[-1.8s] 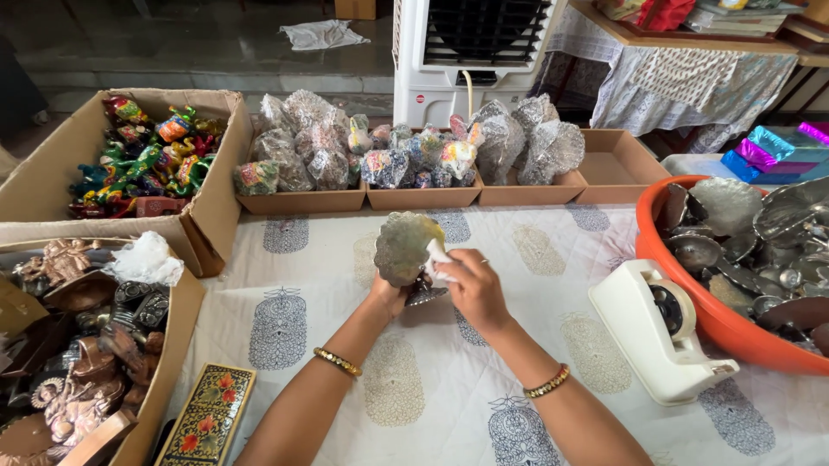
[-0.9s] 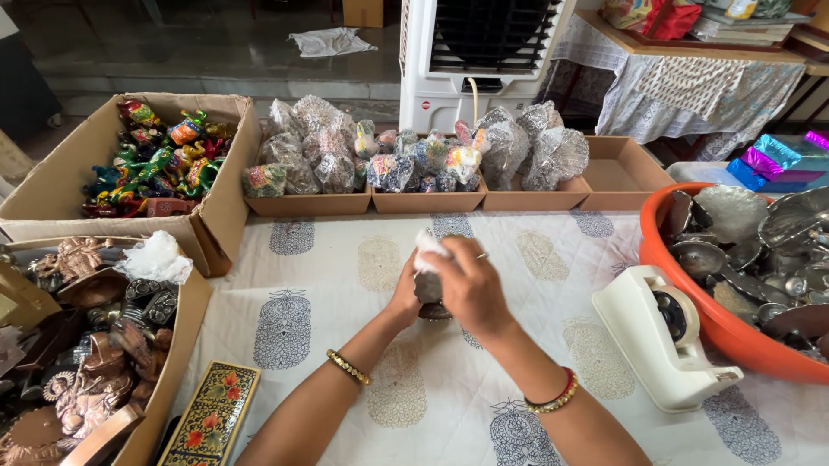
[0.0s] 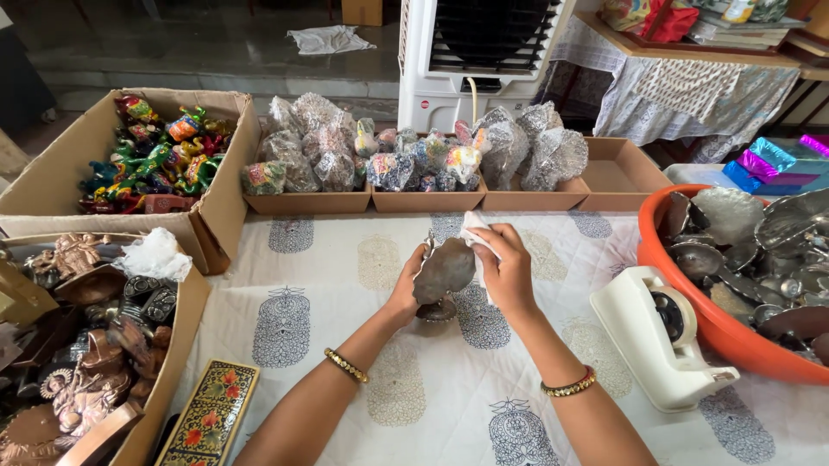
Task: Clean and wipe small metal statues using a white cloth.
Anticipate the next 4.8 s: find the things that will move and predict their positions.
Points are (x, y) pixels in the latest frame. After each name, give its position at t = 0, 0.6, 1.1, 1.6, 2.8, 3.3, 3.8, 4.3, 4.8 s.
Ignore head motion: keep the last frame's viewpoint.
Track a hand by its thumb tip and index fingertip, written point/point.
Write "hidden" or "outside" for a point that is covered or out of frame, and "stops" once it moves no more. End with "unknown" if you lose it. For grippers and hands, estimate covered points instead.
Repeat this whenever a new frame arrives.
metal peacock statue: (440, 274) (423, 266) (421, 265) (424, 266) (434, 272) (437, 272) (426, 261) (432, 260) (437, 254)
white wiping cloth: (475, 236) (455, 307) (446, 295) (442, 294) hidden hidden (469, 278) (459, 273) (437, 287)
left hand: (444, 276)/(435, 245) (412, 253)/(423, 250) (414, 253)/(425, 246) (415, 253)/(425, 246) (422, 254)/(419, 252) (425, 256)/(423, 253) (413, 250)/(413, 247) (425, 251)/(421, 245) (435, 259)/(427, 251)
right hand: (476, 245)/(471, 228) (451, 280)/(454, 270) (448, 302)/(440, 293) (461, 300)/(443, 297) (450, 284)/(449, 279) (453, 282)/(455, 275) (468, 283)/(470, 266) (470, 275)/(457, 259) (447, 296)/(435, 281)

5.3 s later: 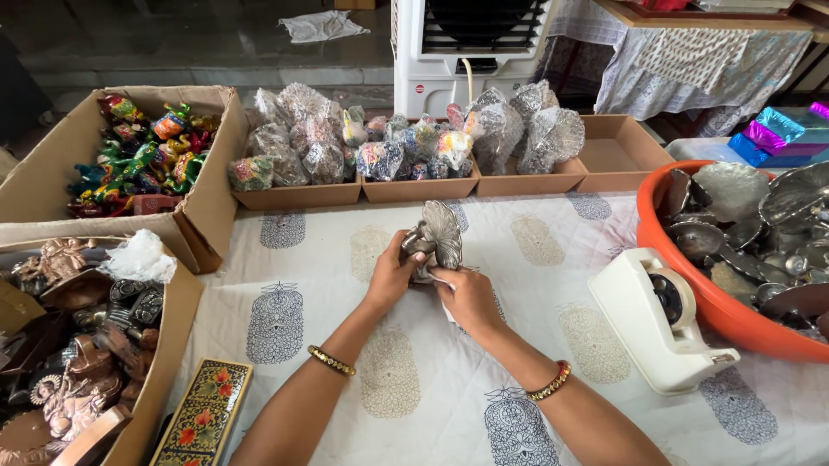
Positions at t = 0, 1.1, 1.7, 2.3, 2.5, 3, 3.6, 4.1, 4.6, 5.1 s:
white wiping cloth: (442, 287) (446, 317) (434, 299) (422, 282) (430, 277) (431, 279) (450, 284) (455, 281) (461, 269) (455, 264)
left hand: (423, 253)/(419, 238) (432, 261)/(420, 245) (436, 263)/(423, 243) (418, 265)/(428, 242) (420, 266)/(429, 242) (421, 267)/(430, 243) (425, 274)/(433, 251) (434, 274)/(432, 252) (438, 279)/(434, 258) (437, 281)/(433, 262)
right hand: (440, 284)/(430, 270) (435, 290)/(430, 287) (436, 289)/(430, 285) (436, 291)/(424, 286) (441, 281)/(432, 276) (439, 284)/(432, 276) (444, 276)/(448, 265) (451, 277)/(456, 262) (461, 262)/(463, 250) (462, 261)/(463, 251)

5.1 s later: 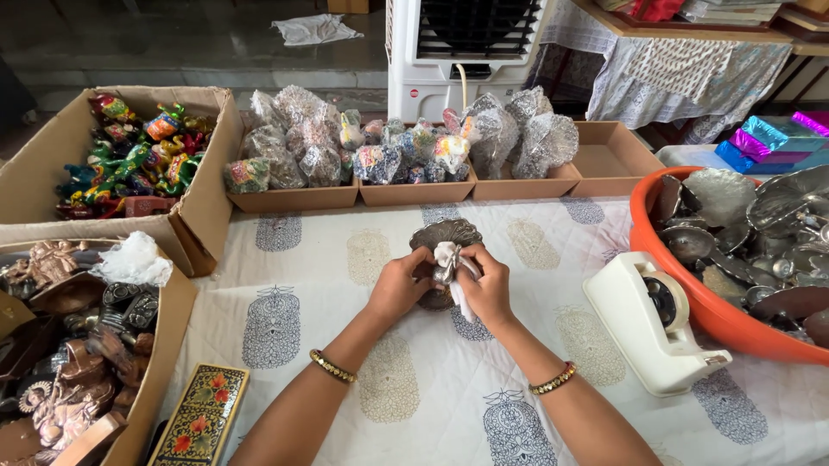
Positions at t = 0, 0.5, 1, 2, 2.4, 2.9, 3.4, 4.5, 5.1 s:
white wiping cloth: (453, 268) (457, 274) (479, 261) (466, 257) (468, 254) (466, 248) (458, 240) (418, 246) (430, 239)
left hand: (435, 284)/(432, 265) (419, 251)/(414, 241) (414, 252)/(411, 254) (453, 286)/(443, 265) (452, 286)/(443, 263) (452, 288)/(443, 266) (456, 289)/(445, 268) (405, 238)/(406, 230) (421, 267)/(436, 244)
right hand: (461, 265)/(461, 255) (460, 269)/(463, 262) (477, 258)/(480, 245) (463, 254)/(462, 227) (464, 252)/(462, 224) (469, 255)/(467, 223) (466, 249)/(463, 233) (459, 261)/(448, 236) (442, 292)/(441, 268)

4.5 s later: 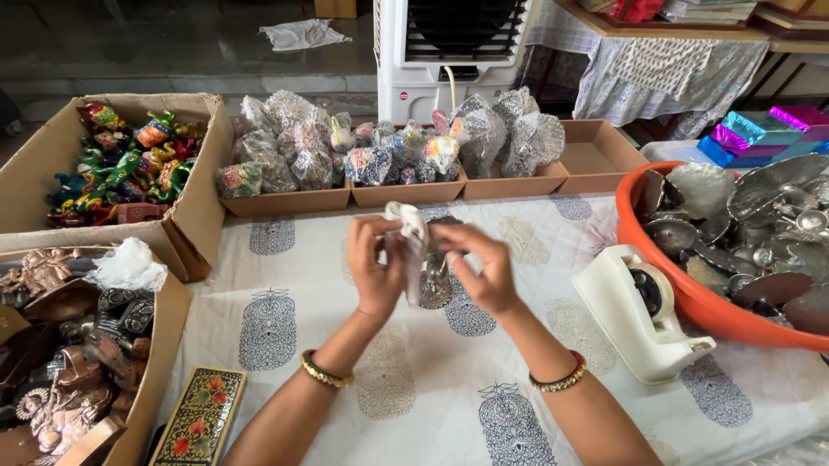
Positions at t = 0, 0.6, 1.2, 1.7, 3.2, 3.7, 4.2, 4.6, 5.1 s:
white wiping cloth: (409, 243) (422, 236) (421, 248) (429, 244) (423, 284) (415, 274) (420, 288) (417, 274) (405, 271)
left hand: (396, 236)/(397, 228) (414, 265)/(428, 241) (414, 270)/(424, 256) (420, 270)/(434, 251) (417, 303)/(413, 304) (412, 282)/(416, 267) (425, 294)/(420, 285) (417, 292)/(417, 278) (413, 277)/(409, 264)
right hand: (451, 256)/(439, 233) (436, 288)/(434, 264) (431, 282)/(434, 263) (432, 282)/(440, 268) (431, 283)/(433, 263) stops

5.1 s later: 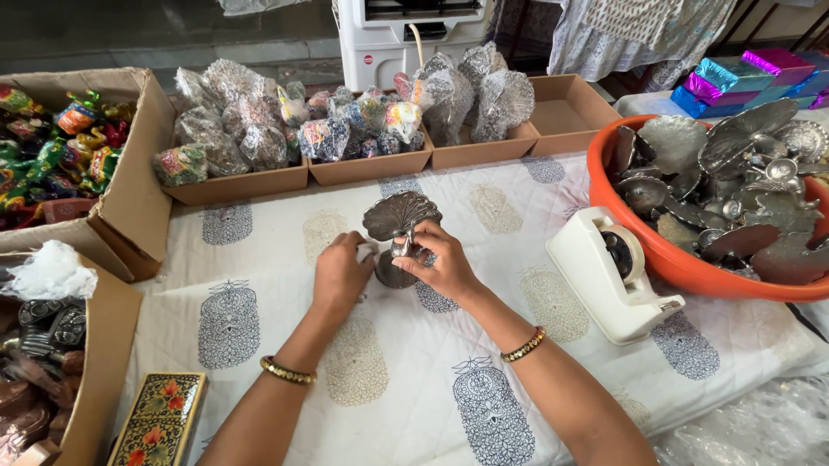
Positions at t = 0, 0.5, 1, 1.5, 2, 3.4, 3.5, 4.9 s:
white wiping cloth: (367, 252) (395, 308) (386, 263) (385, 270) (377, 260) (396, 258) stops
left hand: (375, 258)/(371, 245) (405, 294)/(398, 284) (390, 269)/(384, 256) (394, 277)/(391, 269) (387, 267)/(377, 254) (388, 284)/(393, 272) (396, 289)/(401, 276) (402, 293)/(407, 287)

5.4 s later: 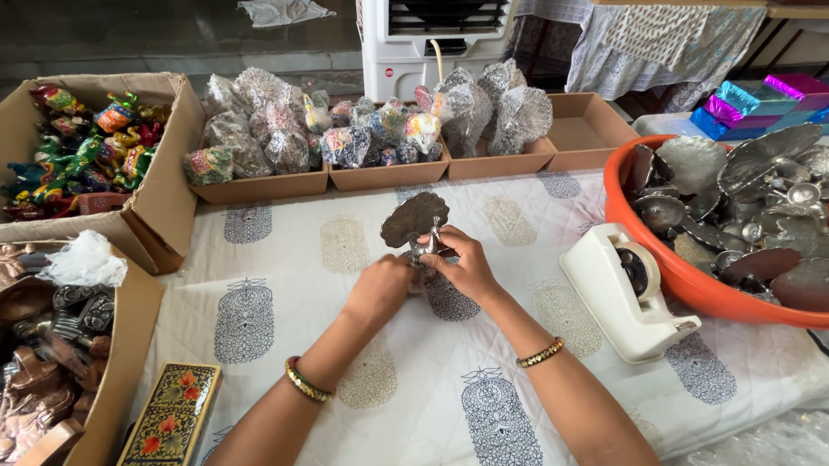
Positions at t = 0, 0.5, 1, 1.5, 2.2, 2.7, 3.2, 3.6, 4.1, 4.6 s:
white wiping cloth: (412, 265) (406, 261) (428, 280) (403, 263) (395, 263) (422, 275) (397, 260) (411, 266) (426, 285) (396, 262)
left hand: (407, 284)/(407, 282) (392, 277)/(407, 263) (420, 300)/(433, 298) (391, 280)/(404, 273) (384, 275)/(398, 268) (423, 305)/(435, 297) (382, 267)/(398, 259) (406, 293)/(413, 289) (415, 299)/(428, 292) (379, 271)/(397, 260)

